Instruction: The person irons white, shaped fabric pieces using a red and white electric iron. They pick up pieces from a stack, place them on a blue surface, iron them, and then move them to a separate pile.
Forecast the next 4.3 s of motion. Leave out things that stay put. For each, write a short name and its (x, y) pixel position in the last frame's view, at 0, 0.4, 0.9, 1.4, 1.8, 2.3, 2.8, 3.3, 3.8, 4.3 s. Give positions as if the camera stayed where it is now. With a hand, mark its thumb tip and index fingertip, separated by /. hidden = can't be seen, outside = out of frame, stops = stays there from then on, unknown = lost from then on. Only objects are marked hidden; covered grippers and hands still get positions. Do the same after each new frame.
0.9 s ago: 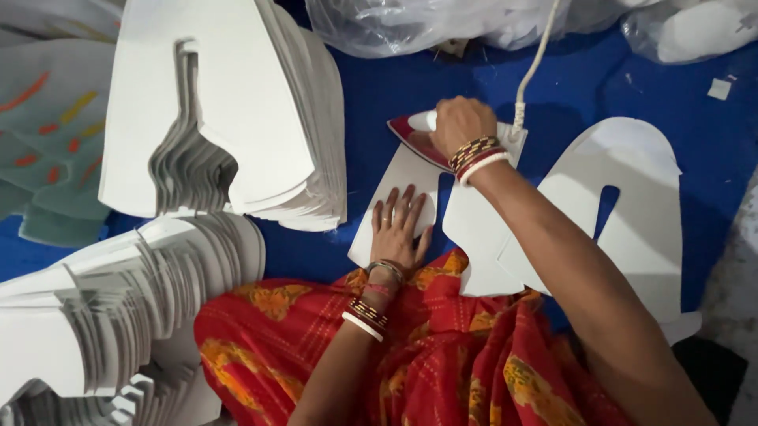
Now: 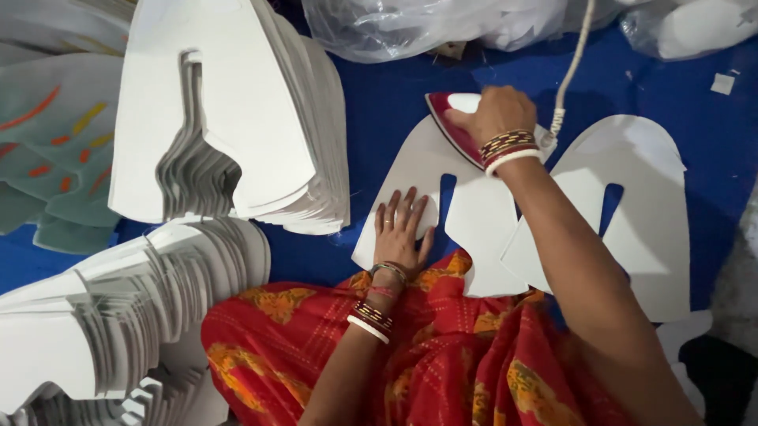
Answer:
red and white electric iron: (488, 130) (486, 141) (486, 136) (505, 128) (482, 135) (453, 142) (441, 135) (438, 139) (466, 158) (605, 128)
right hand: (446, 115)/(484, 111) (455, 122)/(498, 117) (456, 116)/(502, 120) (477, 120)/(523, 110) (453, 121)/(495, 106) (432, 131)/(452, 119) (413, 135)/(448, 118) (429, 126)/(444, 118) (451, 136)/(491, 125) (618, 85)/(628, 104)

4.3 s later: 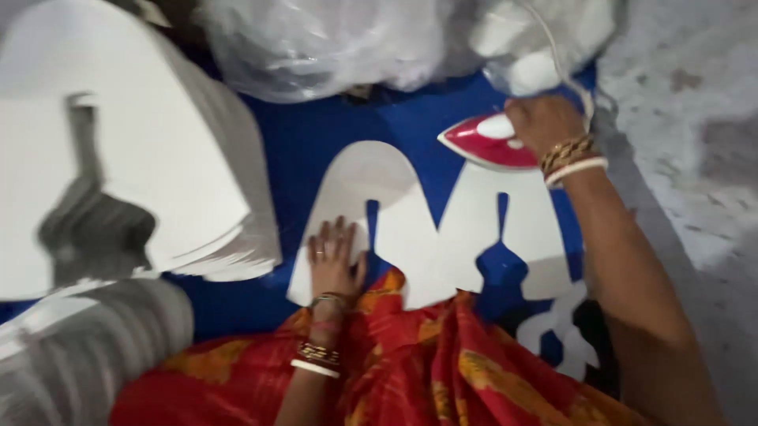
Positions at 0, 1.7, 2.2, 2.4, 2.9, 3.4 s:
red and white electric iron: (507, 138) (500, 188) stops
white U-shaped fabric piece: (373, 196) (110, 92) (87, 102) stops
white U-shaped fabric piece: outside outside outside outside outside (402, 198)
left hand: (367, 254)/(356, 223) (7, 135)/outside (5, 276)/outside (18, 374)/outside outside (415, 303)/(413, 272)

